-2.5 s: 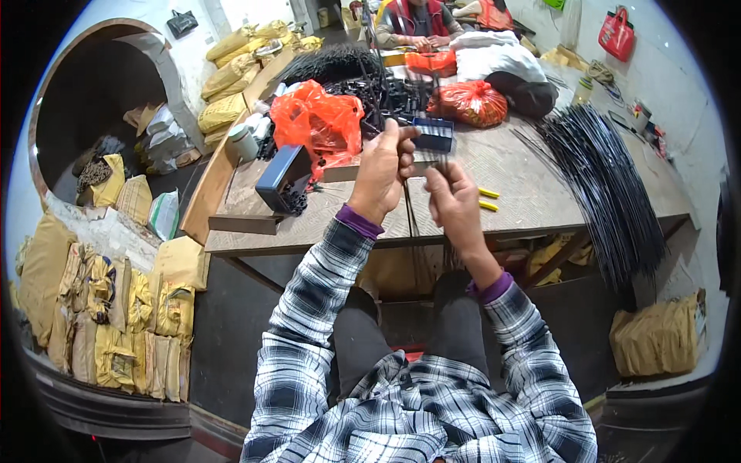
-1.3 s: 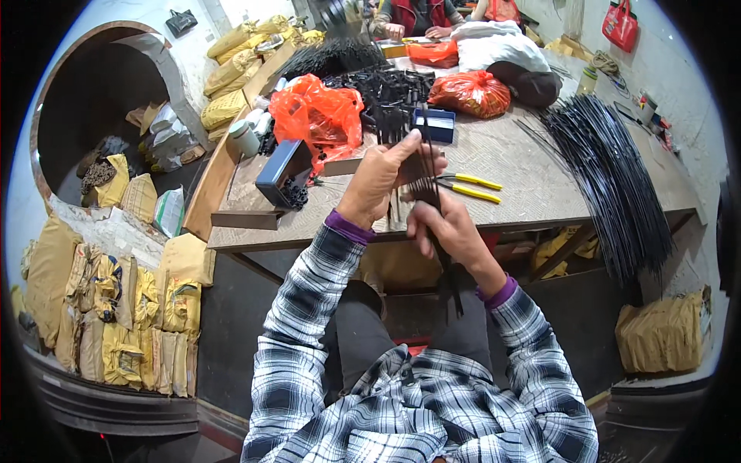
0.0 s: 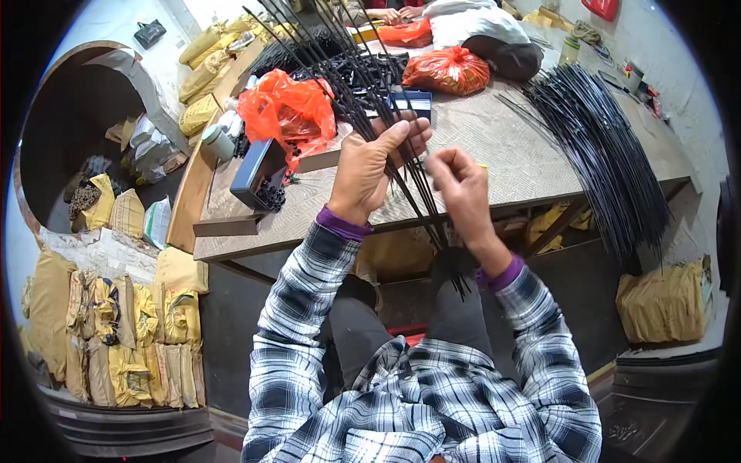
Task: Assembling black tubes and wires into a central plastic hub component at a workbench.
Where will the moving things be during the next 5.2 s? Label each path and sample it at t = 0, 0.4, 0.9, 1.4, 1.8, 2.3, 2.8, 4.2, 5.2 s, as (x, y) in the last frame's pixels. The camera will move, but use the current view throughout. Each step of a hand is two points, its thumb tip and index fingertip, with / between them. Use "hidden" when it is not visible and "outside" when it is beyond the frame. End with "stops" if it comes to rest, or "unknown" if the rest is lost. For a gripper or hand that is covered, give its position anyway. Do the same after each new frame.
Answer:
bundle of black umbrella ribs: (391, 145) (370, 151) (406, 130) (393, 147) (370, 213) (362, 208) stops
left hand: (399, 124)/(409, 116) (389, 134)/(392, 114) (397, 154)/(395, 149) (391, 194)/(396, 190) (338, 145)/(348, 122) (380, 241)/(376, 191) (365, 231)/(377, 193) (353, 222)/(373, 194) (353, 220)/(373, 194)
right hand: (433, 152)/(431, 159) (543, 134)/(548, 136) (417, 161)/(405, 173) (408, 181)/(395, 191) (378, 263)/(373, 263) (399, 263)/(392, 260) (415, 105)/(418, 103) (391, 135)/(382, 133) (378, 132)/(371, 133)

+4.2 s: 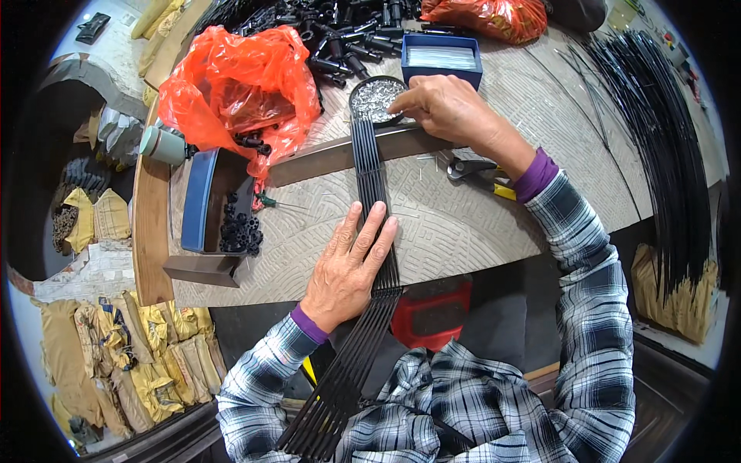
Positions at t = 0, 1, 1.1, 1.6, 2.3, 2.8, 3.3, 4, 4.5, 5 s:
bundle of black umbrella ribs: (381, 249) (381, 251) (381, 252) (383, 253) (384, 249) (388, 272) hidden hidden (386, 275) (386, 275)
thin silver wire: (382, 118) (367, 119) (368, 119) (370, 120) hidden hidden hidden hidden (358, 139) (360, 139)
thin silver wire: hidden hidden hidden hidden hidden hidden (384, 127) (379, 129) (368, 129) (366, 128)
left hand: (366, 260)/(393, 222) (366, 260)/(394, 222) (378, 263)/(395, 222) (371, 262)/(389, 216) (386, 277)/(389, 215) (417, 315)/(397, 238) unknown
right hand: (412, 110)/(397, 106) (390, 107)/(378, 107) (390, 107)/(379, 108) (407, 108)/(402, 102) (406, 68)/(395, 60) (448, 45)/(448, 42) (421, 116)/(404, 114) (408, 116)/(395, 114) (393, 117)/(384, 114) (391, 120)/(382, 114)

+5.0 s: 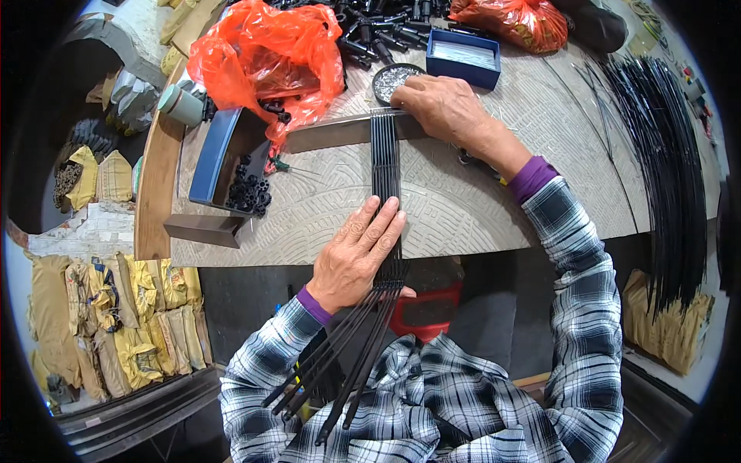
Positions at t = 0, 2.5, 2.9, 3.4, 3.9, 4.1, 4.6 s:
bundle of black umbrella ribs: (388, 249) (378, 348) (379, 343) (375, 342) (378, 340) (378, 340) (403, 220)
left hand: (413, 291)/(402, 215) (406, 337)/(432, 294) (407, 336)/(428, 300) (409, 334)/(431, 301) (420, 347)/(437, 304) (419, 350)/(432, 304) (414, 255)/(431, 215)
right hand: (410, 104)/(402, 98) (490, 313)/(457, 329) (504, 313)/(433, 357) (510, 313)/(437, 356) (479, 345)/(458, 375) (471, 349)/(446, 373) (462, 411)/(446, 418)

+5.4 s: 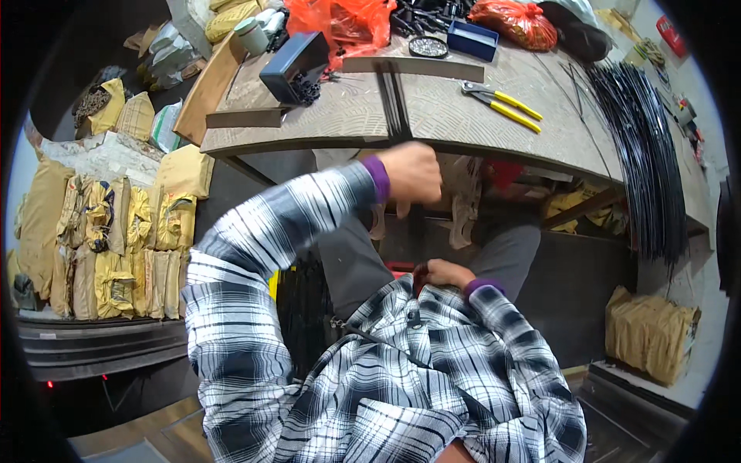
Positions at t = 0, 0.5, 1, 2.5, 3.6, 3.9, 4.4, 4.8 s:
bundle of black umbrella ribs: (408, 174) (411, 216) hidden (390, 227) (419, 240) (418, 249) (419, 244) (418, 250)
thin silver wire: hidden (413, 180) hidden (385, 173) (429, 173) (428, 186) (427, 195) (434, 196)
thin silver wire: hidden (413, 172) hidden (384, 167) (429, 166) (427, 179) (425, 188) (432, 189)
short black plastic hub: hidden hidden hidden hidden (437, 148) (429, 160) (418, 167) (414, 173)
long black plastic runner hub: hidden hidden hidden hidden (466, 127) (458, 141) hidden hidden
left hand: (417, 190)/(410, 190) (403, 245)/(399, 229) (403, 200)/(431, 195) (391, 178)/(400, 188) (404, 176)/(417, 182) (410, 194)/(416, 196) (411, 206)/(410, 196) (418, 205)/(409, 193)
right hand: (425, 282)/(417, 275) (403, 250)/(401, 244) (414, 143)/(373, 128) (327, 49)/(333, 49) (439, 133)/(429, 125) (431, 144)/(421, 140) (413, 149)/(413, 148) (400, 168)/(406, 163)

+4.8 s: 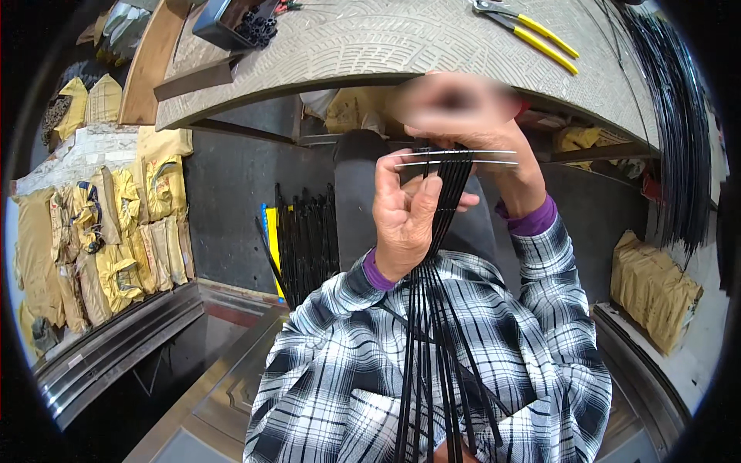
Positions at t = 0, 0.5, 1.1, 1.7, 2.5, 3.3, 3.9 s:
bundle of black umbrella ribs: (434, 237) (433, 234) (426, 234) (420, 236) stops
thin silver wire: (456, 162) (453, 158) (433, 155) (415, 158) (401, 150) (438, 148) (429, 147)
thin silver wire: (454, 152) (451, 148) (432, 145) (414, 148) (400, 143) (438, 143) (429, 142)
short black plastic hub: (430, 134) (422, 146) (397, 137) (376, 143) (368, 145) (418, 148) (413, 148)
long black plastic runner hub: hidden hidden (467, 167) (452, 184) (438, 180) (409, 97) (404, 98)
left hand: (434, 177)/(420, 154) (430, 173)/(416, 144) (409, 173)/(387, 147) (385, 173)/(373, 151) (367, 176)/(366, 150) (405, 160)/(407, 138) (406, 157)/(404, 129)
right hand: (408, 127)/(416, 117) (441, 100)/(417, 101) (430, 166)/(424, 140) (400, 187)/(397, 173) (394, 179)/(391, 171) (394, 107)/(379, 83) (416, 106)/(377, 63)

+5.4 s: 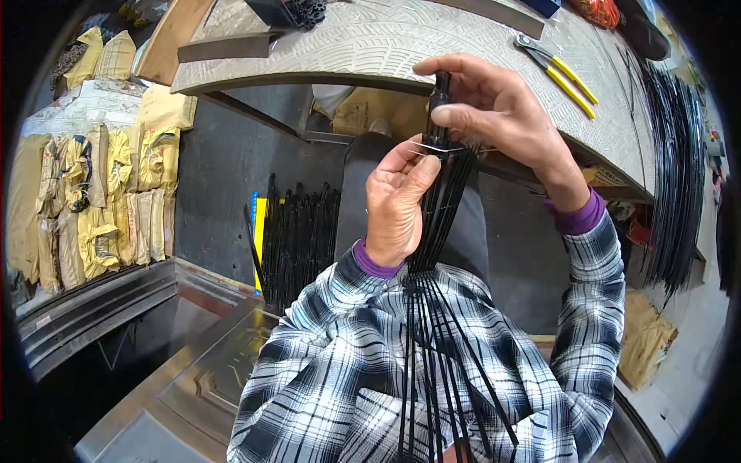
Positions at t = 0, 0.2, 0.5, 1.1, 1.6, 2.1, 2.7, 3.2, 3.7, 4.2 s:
thin silver wire: (446, 152) (439, 159) (441, 155) (432, 156) (436, 158) (420, 156) (438, 164) (436, 163) (434, 164) (446, 156)
thin silver wire: (446, 148) (439, 154) (441, 152) (432, 152) (436, 155) (420, 151) (438, 158) (436, 159) (434, 160) (445, 151)
short black plastic hub: (435, 152) (431, 157) (431, 157) (427, 157) (432, 160) (431, 159) (436, 163) (434, 163) (429, 165) (408, 163)
long black plastic runner hub: (439, 106) (437, 111) (436, 115) (433, 113) (438, 114) (437, 115) (446, 114) (441, 118) (436, 117) (404, 123)
left hand: (431, 162)/(431, 136) (429, 165)/(425, 135) (429, 166)/(426, 136) (427, 166)/(424, 136) (430, 169)/(428, 136) (428, 170)/(425, 134) (434, 173)/(429, 137) (434, 172)/(430, 138) (429, 174)/(430, 143) (397, 168)/(406, 141)
right hand: (436, 120)/(418, 73) (437, 124)/(420, 71) (434, 125)/(419, 77) (431, 124)/(417, 77) (434, 127)/(421, 74) (435, 122)/(424, 73) (441, 127)/(426, 73) (438, 129)/(425, 77) (434, 135)/(424, 77) (414, 174)/(451, 120)

